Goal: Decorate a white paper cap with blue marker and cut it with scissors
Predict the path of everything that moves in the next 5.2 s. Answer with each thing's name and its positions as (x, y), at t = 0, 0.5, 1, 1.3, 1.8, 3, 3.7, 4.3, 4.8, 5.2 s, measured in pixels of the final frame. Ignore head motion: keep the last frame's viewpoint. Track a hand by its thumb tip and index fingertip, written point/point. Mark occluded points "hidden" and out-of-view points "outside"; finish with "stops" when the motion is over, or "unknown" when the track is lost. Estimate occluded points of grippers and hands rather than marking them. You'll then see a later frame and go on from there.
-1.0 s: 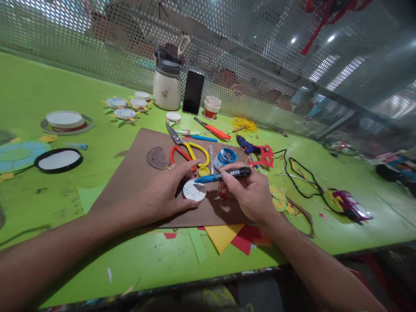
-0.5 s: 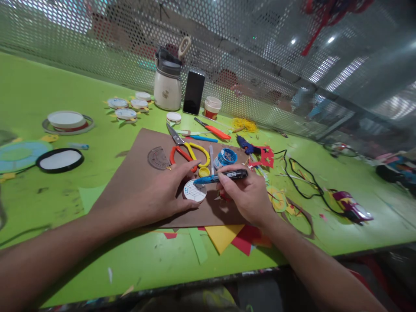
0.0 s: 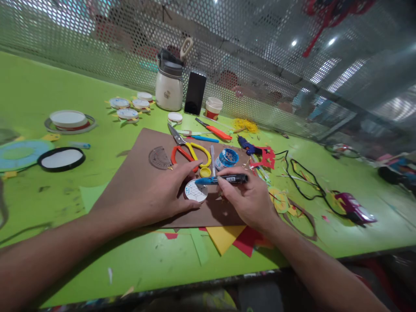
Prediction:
blue and black marker: (222, 180) (225, 179) (220, 181) (228, 180) (224, 180) (223, 181) (226, 180) (223, 183) (247, 162) (264, 124)
left hand: (197, 201)/(202, 166) (197, 201)/(202, 167) (198, 202)/(201, 169) (198, 202)/(200, 168) (202, 199)/(205, 164) (201, 201)/(203, 162) (201, 200)/(204, 164) (201, 201)/(204, 163) (195, 198)/(198, 168) (193, 193)/(196, 164)
right hand: (220, 181)/(218, 178) (222, 178)/(221, 177) (218, 186)/(214, 179) (224, 183)/(222, 177) (221, 180)/(219, 178) (220, 184)/(219, 178) (223, 182)/(222, 176) (219, 186)/(219, 179) (252, 157)/(249, 156) (270, 114)/(268, 125)

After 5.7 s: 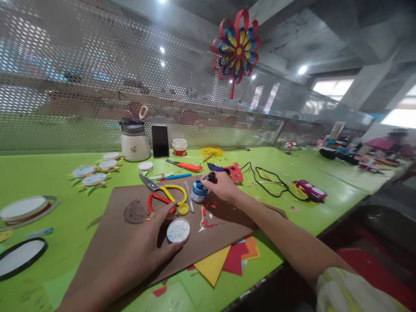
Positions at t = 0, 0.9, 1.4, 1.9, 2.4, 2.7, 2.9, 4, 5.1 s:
blue and black marker: (208, 180) (214, 188) (209, 207) (205, 210) (200, 214) (202, 213) (202, 212) (201, 215) (201, 215)
left hand: (179, 237)/(177, 205) (182, 240)/(178, 207) (184, 242)/(181, 205) (185, 242)/(182, 205) (185, 243)/(183, 204) (185, 242)/(184, 207) stops
right hand: (202, 182)/(202, 182) (217, 177)/(218, 185) (210, 200)/(209, 204) unknown

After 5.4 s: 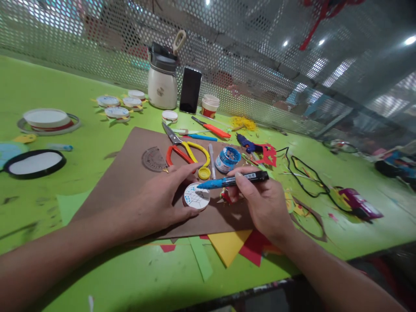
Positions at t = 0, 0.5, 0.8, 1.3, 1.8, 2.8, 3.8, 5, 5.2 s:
blue and black marker: (232, 181) (236, 178) (234, 174) (226, 170) (226, 175) (222, 177) (225, 178) stops
right hand: (234, 177)/(229, 178) (241, 168)/(233, 178) (236, 172)/(232, 176) (222, 164)/(225, 172) (221, 174)/(223, 181) (218, 176)/(219, 178) (220, 177)/(220, 178) (224, 175)/(226, 180) (223, 177)/(225, 180)

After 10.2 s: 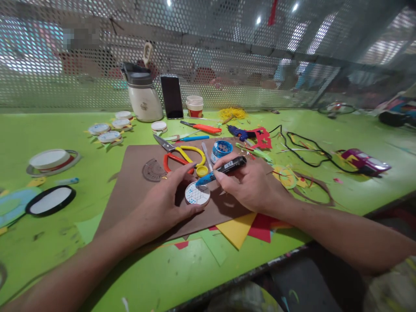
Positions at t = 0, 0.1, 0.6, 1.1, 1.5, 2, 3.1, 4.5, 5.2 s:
blue and black marker: (221, 171) (222, 170) (221, 172) (221, 174) (224, 169) (245, 138) (251, 123) (216, 173) (220, 172)
right hand: (218, 172)/(217, 174) (218, 172)/(217, 174) (217, 174)/(216, 176) (217, 174)/(217, 177) (218, 171)/(220, 172) (242, 134)/(244, 136) (248, 116)/(250, 124) (211, 178)/(210, 176) (214, 176)/(213, 174)

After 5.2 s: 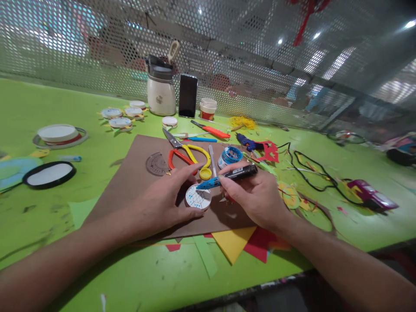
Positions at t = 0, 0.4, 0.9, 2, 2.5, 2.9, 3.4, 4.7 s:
blue and black marker: (226, 178) (224, 180) (227, 178) (224, 180) (230, 175) (233, 172) (226, 176) (224, 181)
right hand: (220, 181)/(218, 178) (217, 182)/(215, 180) (221, 180)/(218, 178) (218, 182)/(216, 181) (222, 178)/(221, 176) (227, 170)/(225, 175) (220, 178)/(217, 179) (219, 183)/(216, 182)

